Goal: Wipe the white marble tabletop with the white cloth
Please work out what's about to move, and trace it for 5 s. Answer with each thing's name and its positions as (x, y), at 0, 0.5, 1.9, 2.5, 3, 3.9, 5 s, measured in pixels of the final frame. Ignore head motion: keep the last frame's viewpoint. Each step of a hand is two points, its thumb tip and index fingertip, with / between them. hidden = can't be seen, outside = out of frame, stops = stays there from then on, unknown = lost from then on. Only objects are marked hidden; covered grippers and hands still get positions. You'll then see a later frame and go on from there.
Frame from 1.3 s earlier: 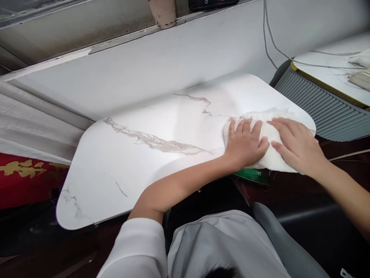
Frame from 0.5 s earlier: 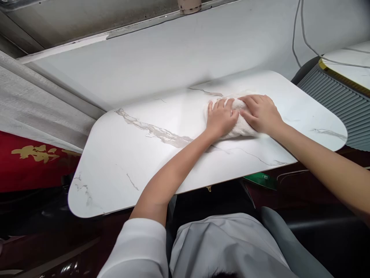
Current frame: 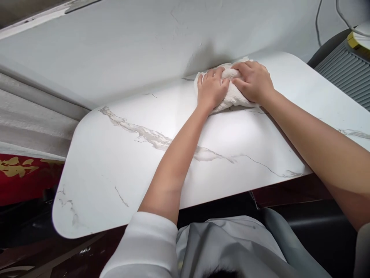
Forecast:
white cloth: (230, 86) (224, 79) (227, 167) (200, 122) (188, 94) (181, 96) (170, 188)
left hand: (227, 76)/(229, 70) (219, 67)/(221, 61) (222, 162)/(220, 141) (193, 112)/(196, 103) (181, 83)/(184, 80) (173, 88)/(177, 83) (163, 185)/(165, 162)
right hand: (234, 78)/(230, 71) (228, 63)/(226, 61) (234, 164)/(228, 142) (202, 115)/(200, 102) (185, 79)/(187, 77) (183, 88)/(180, 78) (170, 189)/(165, 161)

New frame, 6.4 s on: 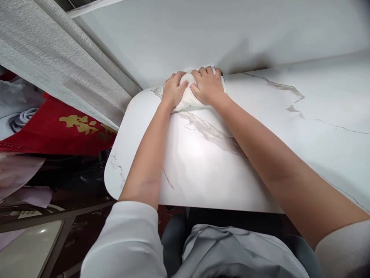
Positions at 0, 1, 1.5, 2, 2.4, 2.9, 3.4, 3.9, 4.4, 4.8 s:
white cloth: (189, 90) (166, 123) (146, 184) (130, 168) (137, 138) (153, 103) (164, 96) (175, 109) (196, 169) (209, 177)
left hand: (185, 83)/(189, 77) (160, 116)/(163, 105) (133, 182)/(139, 162) (117, 160)/(123, 143) (132, 129)/(135, 117) (150, 98)/(152, 88) (160, 89)/(162, 81) (170, 104)/(171, 94) (189, 162)/(188, 144) (203, 169)/(202, 149)
right hand: (193, 83)/(192, 77) (166, 119)/(168, 105) (140, 191)/(140, 164) (121, 167)/(122, 148) (136, 131)/(136, 122) (153, 97)/(153, 90) (164, 84)/(164, 86) (178, 105)/(175, 97) (201, 170)/(196, 147) (212, 176)/(207, 151)

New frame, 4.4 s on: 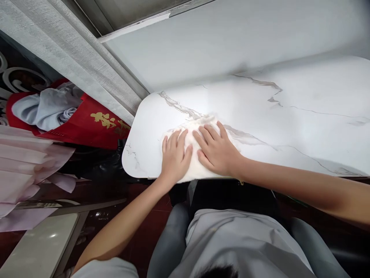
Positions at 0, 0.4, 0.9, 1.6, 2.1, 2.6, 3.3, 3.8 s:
white cloth: (195, 150) (205, 155) (204, 106) (210, 89) (219, 100) (245, 145) (270, 124) (263, 86)
left hand: (188, 144)/(188, 131) (199, 149)/(199, 135) (199, 100)/(201, 93) (204, 83)/(207, 76) (214, 93)/(215, 86) (239, 134)/(236, 119) (265, 116)/(266, 103) (261, 76)/(261, 70)
right hand: (198, 149)/(194, 133) (207, 153)/(203, 136) (205, 100)/(202, 94) (209, 77)/(209, 77) (222, 92)/(219, 87) (250, 135)/(242, 120) (274, 116)/(267, 103) (267, 76)/(261, 71)

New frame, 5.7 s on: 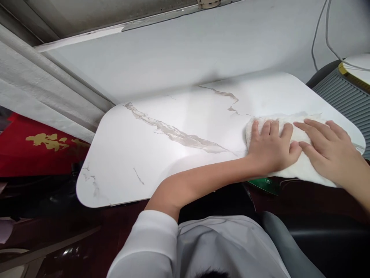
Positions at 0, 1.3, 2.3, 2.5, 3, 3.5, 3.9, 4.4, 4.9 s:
white cloth: (295, 151) (296, 93) (309, 158) (303, 154) (289, 128) (256, 91) (249, 87) (249, 100) (257, 150)
left hand: (293, 141)/(288, 126) (294, 86)/(290, 80) (313, 147)/(307, 131) (306, 146)/(300, 128) (286, 120)/(284, 108) (256, 82)/(253, 76) (248, 77)/(247, 72) (247, 94)/(243, 86) (259, 147)/(252, 128)
right hand: (302, 140)/(293, 119) (302, 85)/(295, 79) unknown

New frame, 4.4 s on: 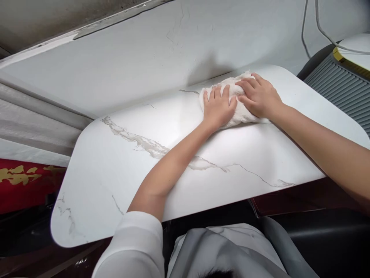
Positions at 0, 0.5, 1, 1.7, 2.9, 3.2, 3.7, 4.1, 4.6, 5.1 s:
white cloth: (236, 102) (247, 162) (236, 167) (195, 100) (198, 169) (197, 194) (174, 152) (161, 117) (159, 109) (159, 119)
left hand: (233, 96)/(228, 86) (249, 159)/(240, 136) (236, 163)/(231, 140) (188, 91)/(189, 86) (193, 161)/(189, 143) (192, 188)/(189, 164) (168, 144)/(169, 131) (155, 111)/(157, 102) (152, 101)/(154, 95) (153, 115)/(155, 105)
right hand: (238, 96)/(236, 85) (252, 158)/(245, 133) (236, 163)/(231, 134) (194, 90)/(192, 85) (198, 164)/(194, 143) (196, 193)/(190, 165) (173, 147)/(171, 131) (161, 111)/(158, 103) (158, 100)/(157, 95) (159, 114)/(157, 104)

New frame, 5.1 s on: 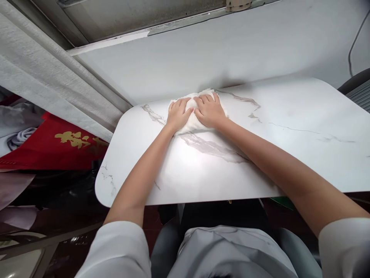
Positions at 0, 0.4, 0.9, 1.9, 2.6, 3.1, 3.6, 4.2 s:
white cloth: (194, 113) (191, 163) (176, 162) (163, 108) (143, 152) (120, 188) (127, 156) (140, 118)
left hand: (190, 108)/(192, 99) (188, 155)/(188, 141) (169, 157)/(170, 143) (159, 102)/(161, 94) (138, 146)/(141, 133) (110, 184)/(117, 166) (120, 148)/(124, 137) (135, 112)/(138, 105)
right hand: (197, 108)/(194, 99) (193, 159)/(191, 140) (175, 158)/(172, 143) (164, 100)/(165, 96) (140, 150)/(142, 133) (109, 197)/(110, 173) (122, 153)/(121, 142) (139, 112)/(136, 106)

